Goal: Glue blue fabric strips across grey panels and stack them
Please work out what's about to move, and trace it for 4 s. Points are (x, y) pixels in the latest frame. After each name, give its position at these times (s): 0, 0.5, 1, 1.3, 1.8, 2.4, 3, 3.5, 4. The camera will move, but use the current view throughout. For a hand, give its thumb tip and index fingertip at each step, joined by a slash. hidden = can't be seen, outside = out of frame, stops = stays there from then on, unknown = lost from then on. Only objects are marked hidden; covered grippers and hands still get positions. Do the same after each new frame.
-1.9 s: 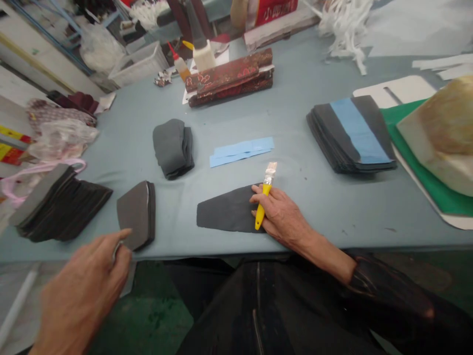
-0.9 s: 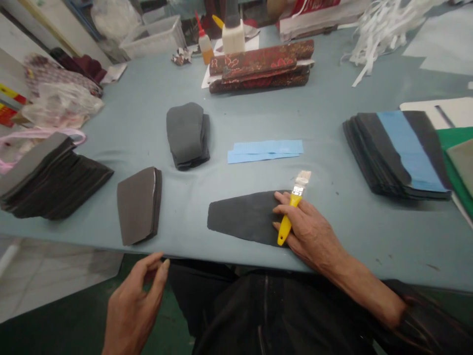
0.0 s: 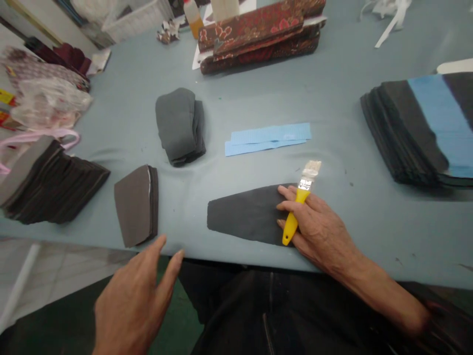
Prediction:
yellow-handled glue brush: (300, 202) (299, 202) (294, 204) (292, 203) (286, 204) (285, 204) (291, 205) (296, 202) (302, 203)
blue fabric strip: (271, 132) (271, 132) (271, 132) (271, 132) (280, 127) (271, 119) (224, 95) (106, 149) (179, 208)
left hand: (186, 253)/(171, 229) (165, 314)/(165, 293) (193, 238)/(190, 238) (231, 168)/(225, 170) (270, 139)/(275, 128) (272, 113)/(266, 119) (221, 75)/(214, 90) (109, 149)/(94, 160) (175, 199)/(179, 199)

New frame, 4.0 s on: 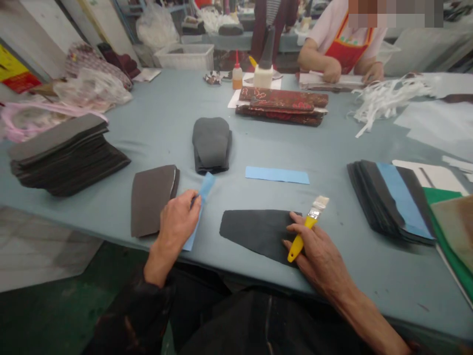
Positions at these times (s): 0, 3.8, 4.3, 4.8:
yellow-handled glue brush: (307, 229) (56, 346) (137, 202) (175, 204)
blue fabric strip: (200, 208) (184, 223) stops
left hand: (200, 199)/(200, 201) outside/(12, 320) (69, 278)/(83, 287) (144, 221)/(154, 212)
right hand: (287, 239)/(286, 231) outside (114, 189)/(138, 202) (160, 195)/(171, 208)

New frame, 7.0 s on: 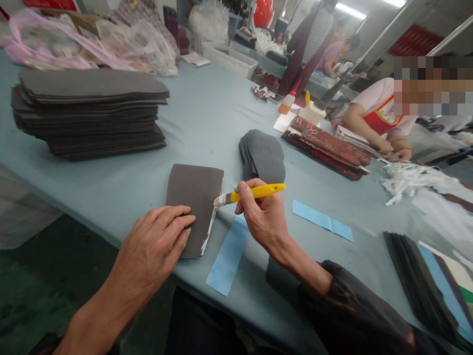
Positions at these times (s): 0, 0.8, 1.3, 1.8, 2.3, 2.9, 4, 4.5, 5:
yellow-handled glue brush: (250, 193) (248, 166) (246, 166) (249, 193) (243, 268) (305, 214) hidden (191, 220) (187, 189)
left hand: (186, 230)/(195, 219) (185, 231)/(194, 220) (185, 230)/(194, 220) (188, 230)/(196, 219) (186, 228)/(195, 219) (214, 237)/(211, 211) (222, 233)/(225, 208) (221, 232)/(224, 207) (233, 237)/(219, 208)
right hand: (237, 182)/(235, 198) (239, 156)/(237, 169) (238, 155)/(236, 169) (234, 180)/(236, 199) (220, 255)/(221, 277) (317, 191)/(275, 202) unknown

